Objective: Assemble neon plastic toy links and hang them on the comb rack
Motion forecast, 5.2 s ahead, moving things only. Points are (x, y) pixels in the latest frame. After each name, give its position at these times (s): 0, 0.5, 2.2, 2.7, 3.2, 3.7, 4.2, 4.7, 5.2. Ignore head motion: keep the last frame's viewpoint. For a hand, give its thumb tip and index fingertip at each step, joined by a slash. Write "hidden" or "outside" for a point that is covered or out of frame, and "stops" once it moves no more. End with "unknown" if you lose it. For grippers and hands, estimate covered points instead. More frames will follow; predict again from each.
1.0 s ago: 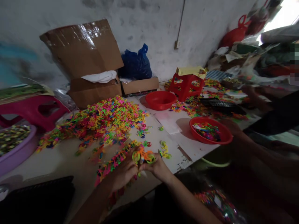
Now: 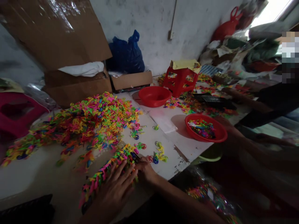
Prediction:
pink toy link: hidden hidden hidden (138, 123) (157, 153) (139, 163) hidden hidden hidden
right hand: (134, 168)/(136, 173) (139, 161)/(138, 162) (135, 166)/(135, 168) (143, 125)/(143, 124) (145, 161)/(145, 160) (137, 165)/(138, 168) (134, 119)/(133, 122) unknown

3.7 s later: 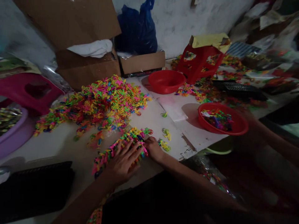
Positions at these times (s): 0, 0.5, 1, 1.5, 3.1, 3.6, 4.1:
black comb rack with neon links: (121, 152) (119, 153) (120, 151) (122, 152) (114, 163) stops
orange and blue toy link: hidden hidden hidden hidden (123, 117) (152, 140) (149, 150)
left hand: (139, 166)/(144, 148) (138, 166)/(145, 148) (140, 166)/(145, 149) (141, 166)/(146, 148) (132, 176)/(140, 160) (138, 176)/(143, 155) (137, 169)/(143, 155)
right hand: (142, 149)/(143, 152) (142, 106)/(140, 109) unknown

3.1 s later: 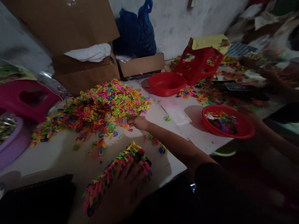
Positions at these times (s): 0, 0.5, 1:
orange and blue toy link: (125, 123) (158, 147) (155, 157)
left hand: (139, 190)/(147, 170) (146, 189)/(150, 166) (144, 181)/(150, 165)
right hand: (130, 123)/(130, 125) (155, 158)/(157, 157) (151, 162)/(151, 165)

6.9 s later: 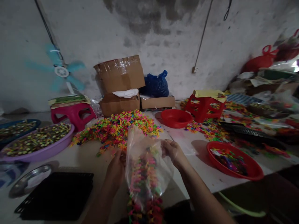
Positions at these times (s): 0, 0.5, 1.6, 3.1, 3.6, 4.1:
black comb rack with neon links: (145, 190) (145, 190) (145, 190) (140, 193) (133, 202) (141, 203)
clear plastic bag: (146, 167) (161, 170) (146, 141) (135, 152) (131, 152) (136, 158)
left hand: (121, 147)/(127, 153) (151, 170)/(149, 159) (133, 131)/(135, 130) (127, 164)/(133, 166) (125, 164)/(127, 168) unknown
right hand: (160, 141)/(162, 150) (151, 153)/(159, 156) (162, 132)/(160, 128) (147, 161)/(147, 166) (144, 165)/(142, 170) (150, 181)/(152, 187)

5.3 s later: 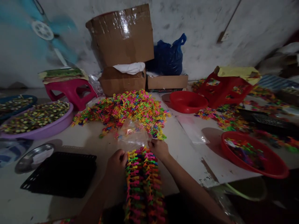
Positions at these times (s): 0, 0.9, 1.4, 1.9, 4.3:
black comb rack with neon links: (144, 185) (144, 185) (146, 178) (148, 186) (112, 162)
clear plastic bag: (135, 138) (142, 161) (142, 157) (147, 178) (117, 158)
left hand: (126, 154)/(125, 161) (122, 190)/(122, 192) (121, 181)/(126, 180) unknown
right hand: (150, 142)/(153, 147) (165, 179)/(167, 182) (162, 164)/(157, 162) (178, 208)/(175, 213) (127, 122)/(129, 129)

